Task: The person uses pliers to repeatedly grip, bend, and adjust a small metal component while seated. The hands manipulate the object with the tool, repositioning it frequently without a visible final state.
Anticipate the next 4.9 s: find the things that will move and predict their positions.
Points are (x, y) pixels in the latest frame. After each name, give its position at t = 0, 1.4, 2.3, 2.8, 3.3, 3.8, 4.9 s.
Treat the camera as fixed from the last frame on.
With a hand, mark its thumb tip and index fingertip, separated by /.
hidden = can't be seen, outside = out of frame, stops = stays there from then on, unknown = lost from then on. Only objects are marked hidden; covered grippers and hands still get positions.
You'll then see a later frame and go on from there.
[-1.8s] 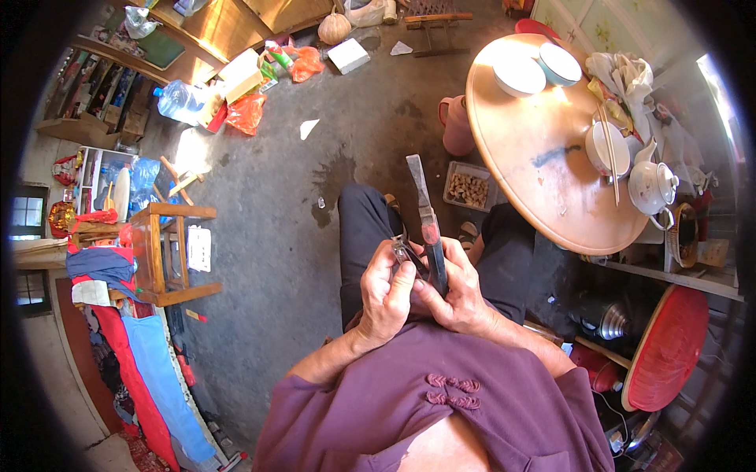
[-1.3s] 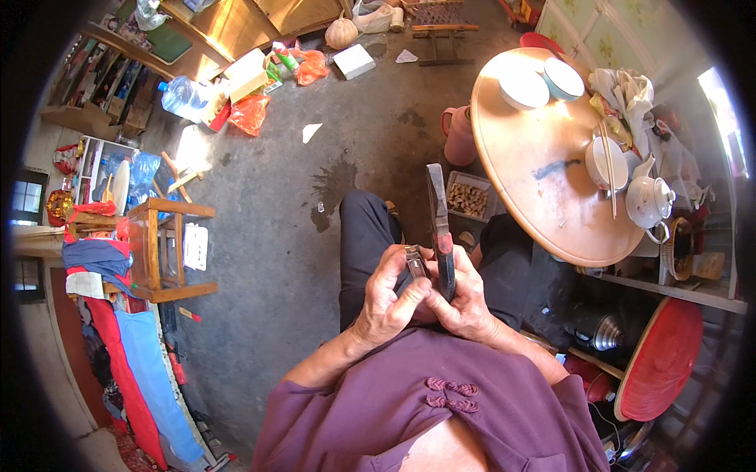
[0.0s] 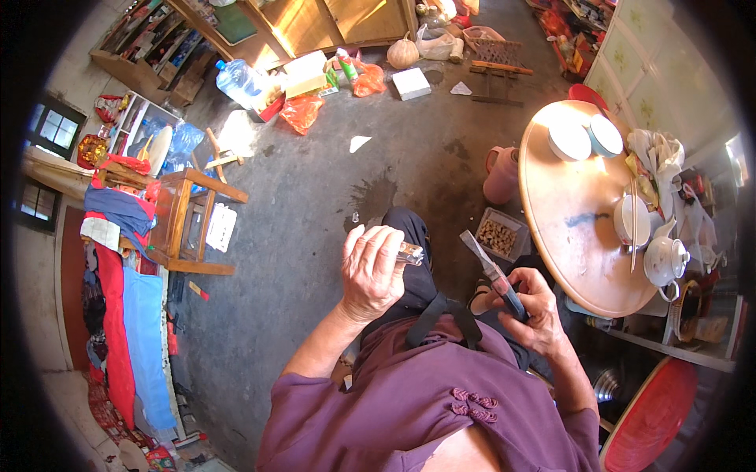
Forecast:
pliers with black and red handles: (496, 277) (467, 287) (471, 297) (472, 296) (471, 301) (469, 299) (485, 294)
metal nail clipper: (406, 254) (415, 240) (418, 253) (420, 252) (425, 258) (423, 259) (430, 245)
left hand: (409, 252)/(398, 232) (417, 247)/(408, 224) (424, 258)/(415, 233) (421, 258)/(418, 233) (426, 265)/(428, 242) (429, 264)/(426, 243) (434, 254)/(426, 235)
right hand: (507, 317)/(499, 302) (480, 351)/(461, 329) (487, 359)/(471, 339) (490, 356)/(475, 339) (485, 359)/(472, 345) (482, 360)/(467, 347) (486, 354)/(475, 337)

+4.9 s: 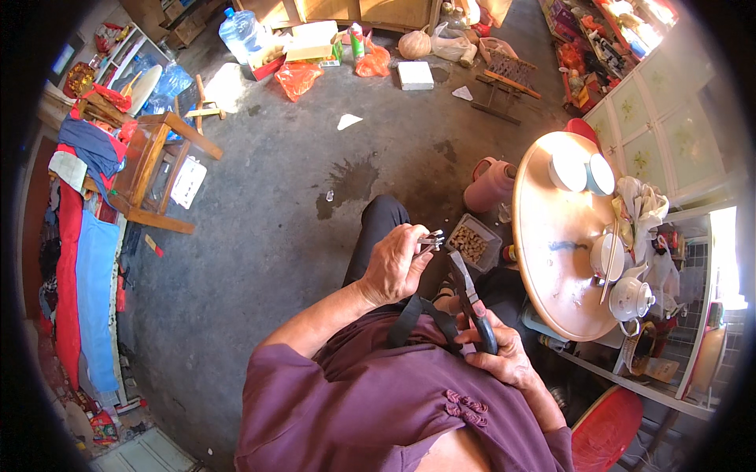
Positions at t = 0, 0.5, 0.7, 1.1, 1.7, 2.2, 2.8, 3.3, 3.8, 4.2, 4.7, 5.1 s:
pliers with black and red handles: (474, 301) (484, 288) (461, 288) (432, 276) (509, 242) (538, 280) (557, 307) (541, 300) (539, 308) (524, 315) stops
metal nail clipper: (429, 242) (424, 234) (419, 238) (372, 244) (465, 268) (506, 309) (528, 330) (516, 321) (507, 333) (501, 330) (495, 331) (494, 332)
left hand: (431, 252)/(427, 231) (428, 248)/(416, 242) (423, 243)/(410, 249) (370, 244)/(370, 256) (466, 276)/(463, 265) (501, 321)/(512, 295) (510, 348)/(529, 316) (506, 329)/(513, 310) (489, 324)/(510, 312) (483, 326)/(504, 311) (484, 324)/(501, 310) (477, 326)/(500, 312)
right hand: (467, 360)/(459, 342) (478, 341)/(474, 315) (465, 339)/(462, 320) (441, 315)/(439, 296) (479, 281)/(482, 266) (511, 310)/(526, 294) (537, 334)/(546, 326) (519, 330)/(527, 318) (514, 338)/(519, 325) (507, 339)/(516, 325) (499, 340)/(506, 327) (497, 341)/(505, 325)

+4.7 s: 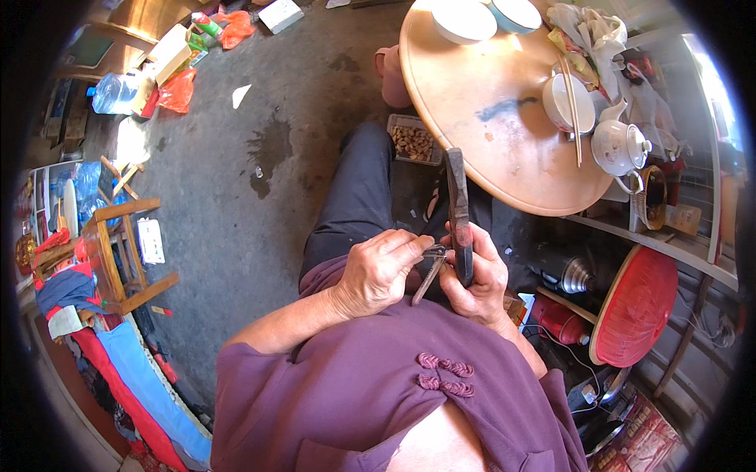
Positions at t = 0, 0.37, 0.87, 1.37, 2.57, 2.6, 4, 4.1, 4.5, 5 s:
pliers with black and red handles: (461, 222) (457, 225) (431, 233) (424, 245) (431, 244) (426, 245) (436, 250) (440, 248) (452, 260) (442, 250)
metal nail clipper: (431, 263) (429, 266) (413, 277) (412, 284) (403, 284) (403, 283) (410, 283) stops
left hand: (413, 260)/(427, 237) (405, 266)/(424, 240) (389, 274)/(416, 255) (394, 283)/(406, 267) (394, 279)/(400, 271) (394, 279)/(399, 271) (415, 309)/(410, 273) (412, 308)/(410, 271) (414, 309)/(417, 266) (418, 301)/(419, 264)
right hand: (443, 270)/(445, 252) (441, 273)/(441, 251) (430, 282)/(428, 267) (430, 287)/(426, 273) (420, 295)/(428, 279) (418, 296)/(427, 278) (424, 289)/(428, 264) (426, 287)/(431, 263) (429, 287)/(438, 267) (425, 288)/(436, 260)

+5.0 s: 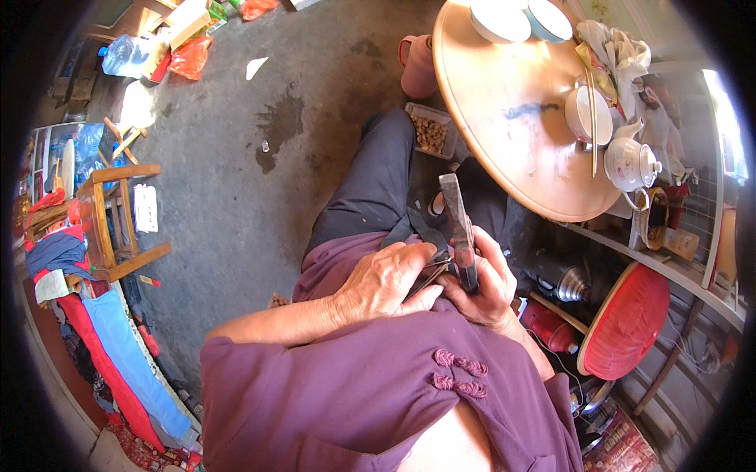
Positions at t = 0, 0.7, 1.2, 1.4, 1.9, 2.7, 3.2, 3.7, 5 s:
pliers with black and red handles: (462, 240) (474, 235) (476, 236) (473, 242) (478, 227) (484, 215) (481, 217) (479, 219) (453, 231)
metal nail clipper: (431, 271) (437, 268) (439, 276) (439, 276) (441, 267) (447, 252) (444, 249) (441, 254) (432, 258)
left hand: (432, 289)/(438, 251) (433, 272)/(429, 250) (420, 274)/(436, 248) (417, 274)/(435, 247) (419, 268)/(437, 238) (440, 276)/(446, 234) (435, 265)/(453, 225) (428, 244)/(450, 228) (431, 254)/(443, 255)
right hand: (439, 277)/(456, 249) (451, 268)/(461, 248) (450, 275)/(457, 256) (450, 277)/(456, 258) (452, 268)/(460, 253) (458, 256)/(468, 239) (455, 257)/(466, 237) (455, 261)/(465, 239) (444, 272)/(449, 246)

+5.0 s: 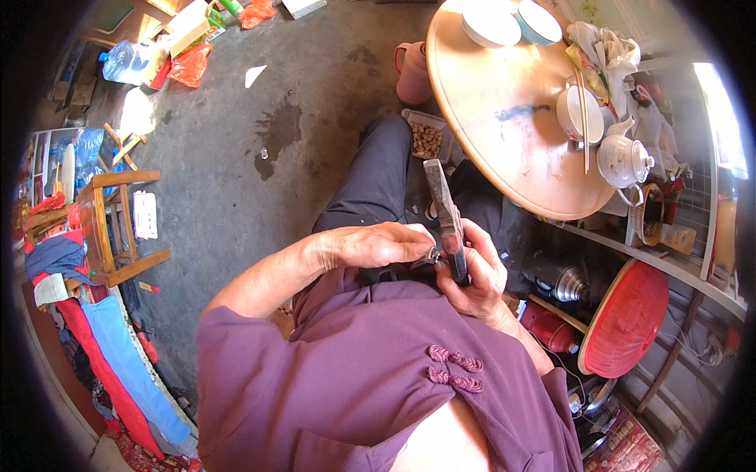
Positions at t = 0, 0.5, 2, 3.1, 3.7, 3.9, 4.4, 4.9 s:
pliers with black and red handles: (449, 228) (445, 228) (465, 243) (472, 182) (441, 256) (431, 254) (452, 229) (437, 146)
metal nail clipper: (429, 255) (425, 259) (367, 199) (385, 191) (358, 201) (355, 212) (359, 204) (389, 208)
left hand: (428, 251)/(440, 253) (426, 257)/(432, 268) (362, 203)/(374, 200) (380, 193)/(397, 198) (365, 212)/(365, 191) (356, 218)/(357, 193) (352, 211)/(361, 185) (379, 215)/(389, 189)
right hand: (441, 268)/(446, 242) (438, 267)/(442, 246) (497, 307)/(476, 283) (476, 266)/(459, 241) (485, 305)/(453, 278) (474, 299)/(441, 267) (471, 292)/(451, 251) (412, 228)/(410, 204)

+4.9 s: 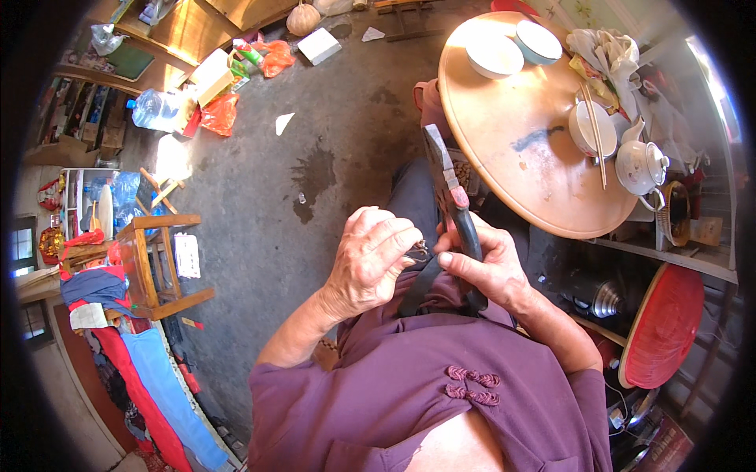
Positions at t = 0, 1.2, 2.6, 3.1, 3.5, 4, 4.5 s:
pliers with black and red handles: (455, 191) (459, 208) (442, 212) (439, 217) (436, 224) (434, 224) (431, 231)
metal nail clipper: (417, 251) (419, 255) (414, 263) (411, 267) (414, 276) (412, 271) (411, 278)
left hand: (410, 258)/(415, 235) (412, 265)/(418, 243) (414, 276)/(412, 248) (415, 282)/(413, 252) (412, 288)/(419, 265) (411, 283)/(414, 259) (416, 290)/(414, 263)
right hand: (439, 267)/(436, 246) (443, 269)/(444, 252) (430, 285)/(426, 247) (427, 294)/(426, 257) (425, 301)/(426, 261) (420, 294)/(422, 250) (420, 302)/(420, 257)

